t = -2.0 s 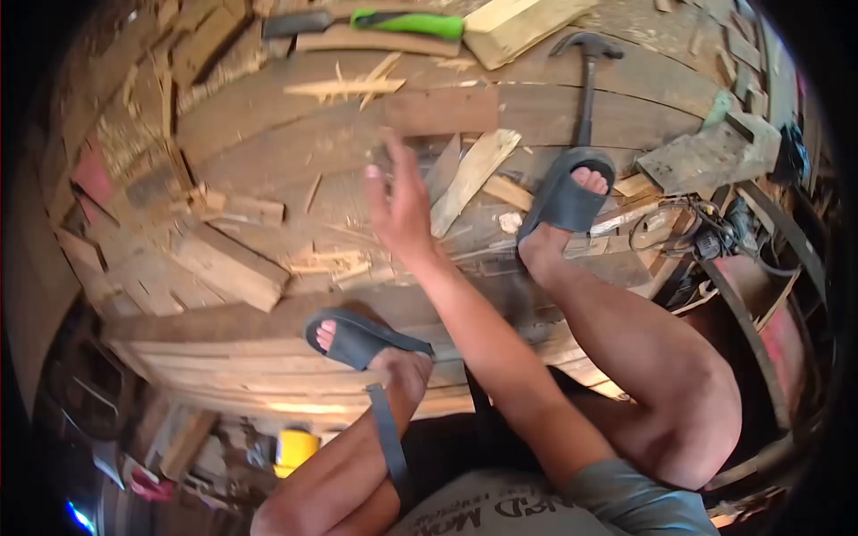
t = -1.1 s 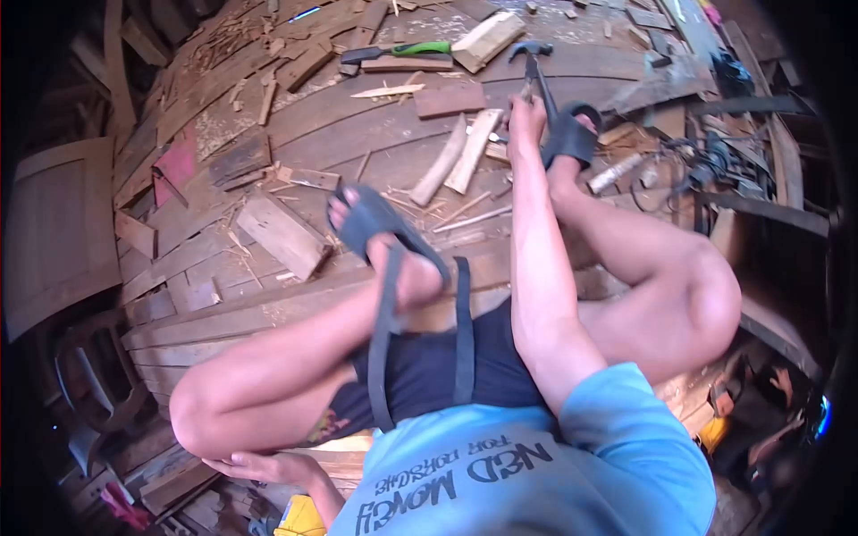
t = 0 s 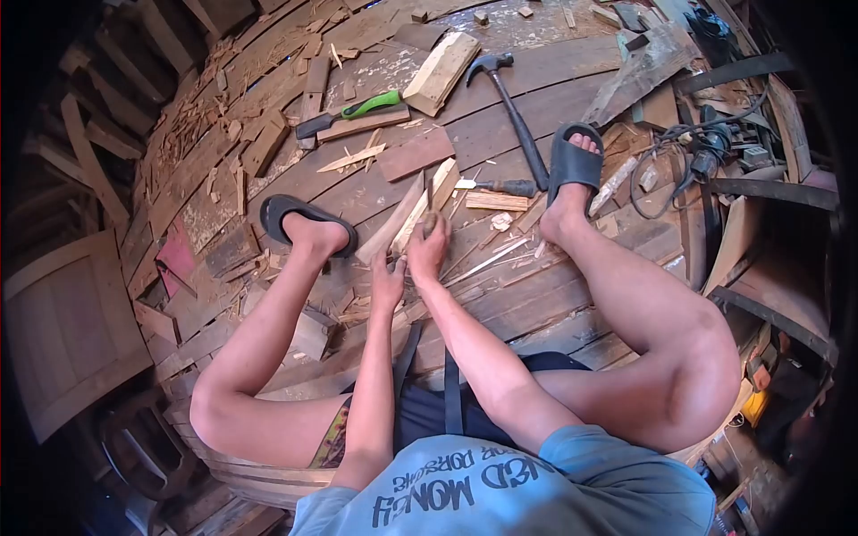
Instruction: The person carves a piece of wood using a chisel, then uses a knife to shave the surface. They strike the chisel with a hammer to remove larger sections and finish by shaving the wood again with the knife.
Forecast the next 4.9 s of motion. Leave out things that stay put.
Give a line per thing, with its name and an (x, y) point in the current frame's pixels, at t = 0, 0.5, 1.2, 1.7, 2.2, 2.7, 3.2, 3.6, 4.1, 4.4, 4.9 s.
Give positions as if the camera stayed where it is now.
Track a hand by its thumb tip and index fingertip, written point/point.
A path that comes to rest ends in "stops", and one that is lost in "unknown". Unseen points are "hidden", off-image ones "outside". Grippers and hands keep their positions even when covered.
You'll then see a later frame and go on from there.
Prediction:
pale wood piece: (428, 205) (419, 213) (372, 240) (367, 244) (366, 242) (362, 242) (367, 242) stops
small wooden-handled chisel: (430, 212) (460, 203) (434, 201) (403, 266) stops
left hand: (402, 260)/(387, 242) (418, 253)/(397, 239) (397, 249)/(409, 248) (387, 250)/(407, 255) (387, 246)/(404, 254) (384, 247)/(404, 253) (387, 246)/(407, 256) stops
right hand: (419, 220)/(434, 208) (443, 205)/(451, 196) (423, 210)/(436, 198) (404, 281)/(405, 260) (399, 282)/(400, 258) (395, 281)/(396, 257) (399, 275)/(401, 258) stops

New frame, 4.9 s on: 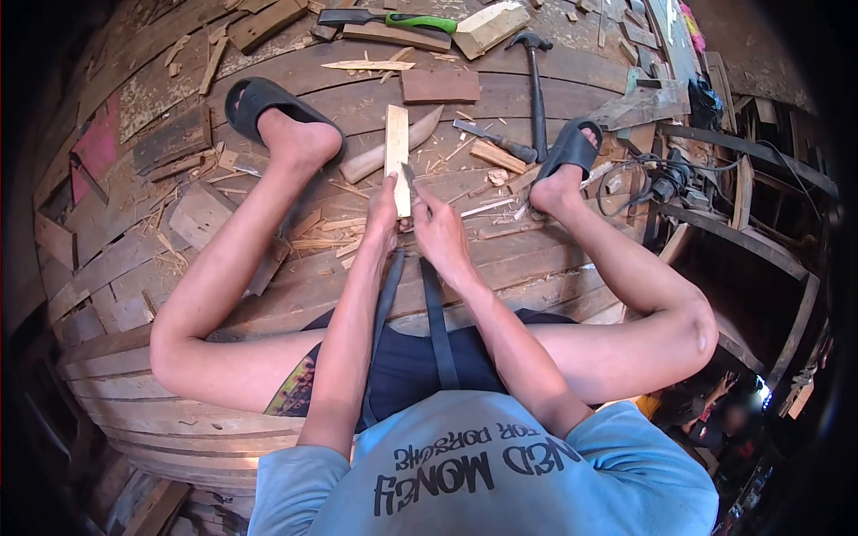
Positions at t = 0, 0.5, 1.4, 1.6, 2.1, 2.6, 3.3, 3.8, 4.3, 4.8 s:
pale wood piece: (397, 158) (399, 159) (401, 158) (409, 166) (408, 185) (405, 180) (409, 184) stops
small wooden-handled chisel: (414, 188) (417, 189) (418, 167) (421, 173) (425, 198) (414, 183) (413, 174) (414, 174) (411, 170) (418, 164)
left hand: (391, 170)/(408, 188) (393, 172)/(412, 189) (397, 171)/(416, 191) (404, 180)/(422, 200) (408, 192)/(422, 197) (394, 182)/(412, 199) (394, 183)/(412, 204) stops
right hand: (421, 199)/(417, 182) (421, 201)/(418, 187) (425, 177)/(424, 163) (426, 186)/(424, 170) (432, 208)/(430, 197) (421, 192)/(417, 178) (424, 187)/(420, 175) (426, 188)/(421, 178) (419, 184)/(417, 173) (422, 172)/(420, 161)

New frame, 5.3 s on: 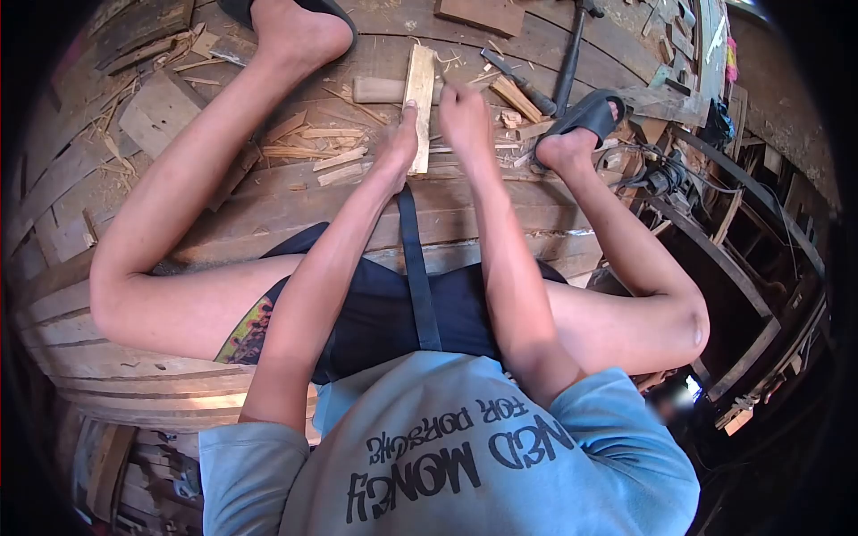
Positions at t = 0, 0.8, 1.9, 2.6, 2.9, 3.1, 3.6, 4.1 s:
small wooden-handled chisel: (444, 75) (438, 109) (436, 108) (445, 114) (445, 131) (438, 110) (451, 132) (459, 136)
left hand: (408, 101)/(402, 128) (406, 103)/(409, 135) (409, 101)/(405, 130) (415, 104)/(412, 134) (418, 108)/(416, 135) (420, 101)/(416, 130) (419, 106)/(415, 135) (421, 104)/(429, 136)
right hand: (450, 85)/(444, 75) (449, 126)/(444, 111) (443, 126)/(439, 110) (452, 131)/(448, 117) (451, 140)/(447, 126) (443, 124)/(440, 110) (461, 147)/(454, 132) (468, 146)/(461, 131)

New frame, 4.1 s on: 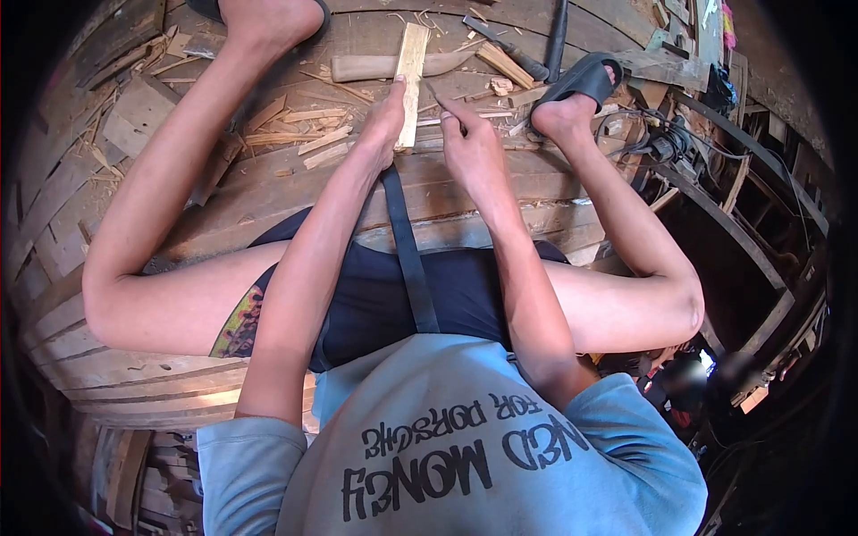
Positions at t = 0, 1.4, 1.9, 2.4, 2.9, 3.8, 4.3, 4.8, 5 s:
pale wood piece: (410, 83) (382, 102) (381, 95) (384, 93) (391, 96) (399, 98) (401, 98) (392, 95) (391, 85)
small wooden-handled chisel: (441, 103) (453, 83) (404, 106) (404, 96) (425, 95) (424, 88) (420, 81) (453, 84) (462, 73)
left hand: (401, 76)/(414, 109) (367, 93)/(387, 102) (367, 87)/(393, 110) (367, 84)/(398, 104) (375, 87)/(403, 114) (384, 94)/(405, 113) (387, 91)/(405, 115) (376, 87)/(402, 116) (373, 78)/(401, 108)
right hand: (451, 112)/(444, 98) (445, 94)/(456, 69) (417, 126)/(411, 105) (422, 116)/(411, 96) (431, 111)/(425, 94) (434, 107)/(427, 93) (432, 104)/(427, 92) (466, 100)/(460, 80) (459, 86)/(462, 68)

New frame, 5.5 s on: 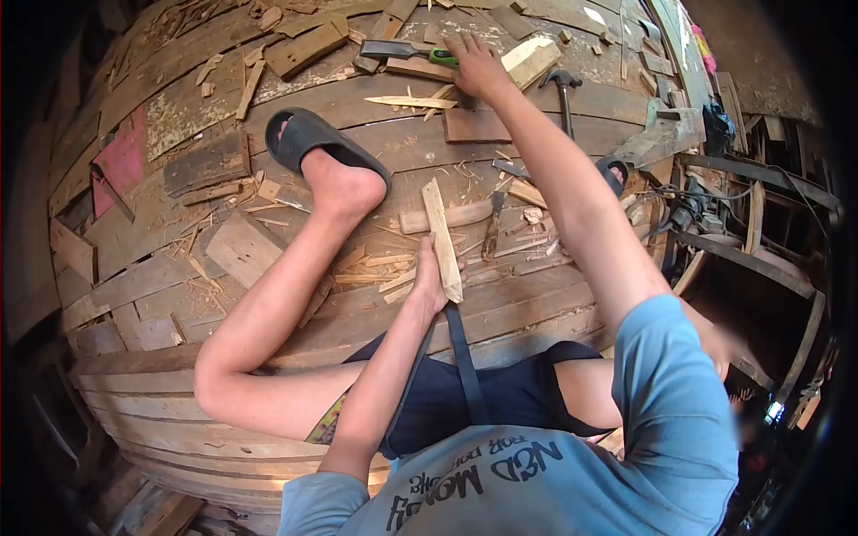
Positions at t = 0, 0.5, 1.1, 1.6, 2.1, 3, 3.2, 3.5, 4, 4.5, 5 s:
green-handled chisel: (429, 55) (491, 172) (478, 285) (474, 283) (472, 280) (475, 281) (475, 287) (470, 283) (470, 284) (471, 289) (471, 296)
right hand: (458, 61)/(443, 32) (517, 218)/(516, 186) (490, 322)/(495, 287) (486, 315)/(490, 282) (482, 313)/(486, 282) (483, 313)/(487, 283) (484, 320)/(487, 289) (479, 313)/(483, 282) (476, 312)/(481, 284) (478, 325)/(482, 297) (474, 319)/(479, 292)

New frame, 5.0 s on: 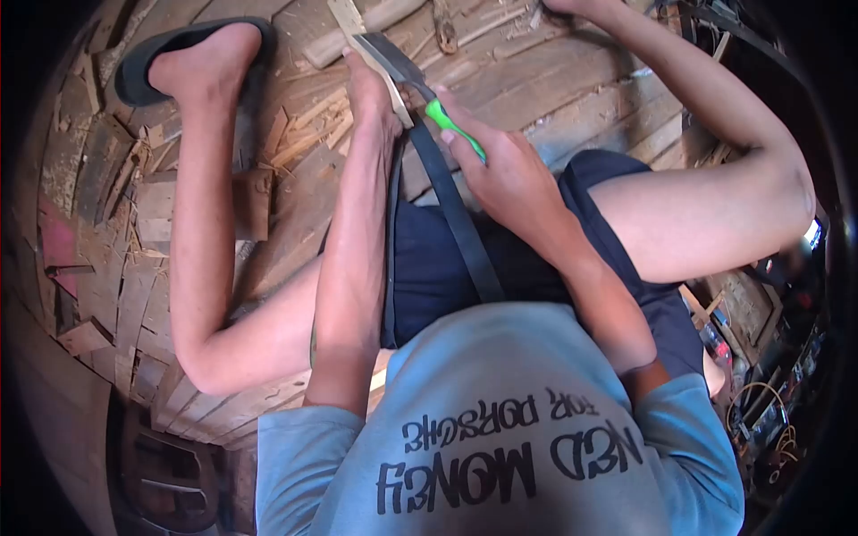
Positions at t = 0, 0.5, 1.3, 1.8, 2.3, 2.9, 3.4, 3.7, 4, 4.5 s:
green-handled chisel: (428, 98) (416, 78) (433, 97) (427, 94) (426, 95) (407, 77) (424, 89) (442, 96) (441, 90) (444, 99)
left hand: (344, 47)/(395, 66) (344, 43)/(391, 47) (347, 44)/(397, 56) (344, 45)/(398, 62) (346, 46)/(397, 60) (343, 43)/(396, 50) (349, 46)/(398, 56) (350, 46)/(401, 59) (344, 46)/(390, 63) (349, 45)/(400, 61)
right hand: (449, 131)/(443, 89) (456, 162)/(445, 103) (471, 154)/(463, 98) (464, 153)/(456, 102) (465, 155)/(457, 109) (445, 125)/(440, 82) (461, 151)/(455, 102) (480, 155)/(469, 107) (483, 157)/(469, 107) (487, 164)/(476, 116)

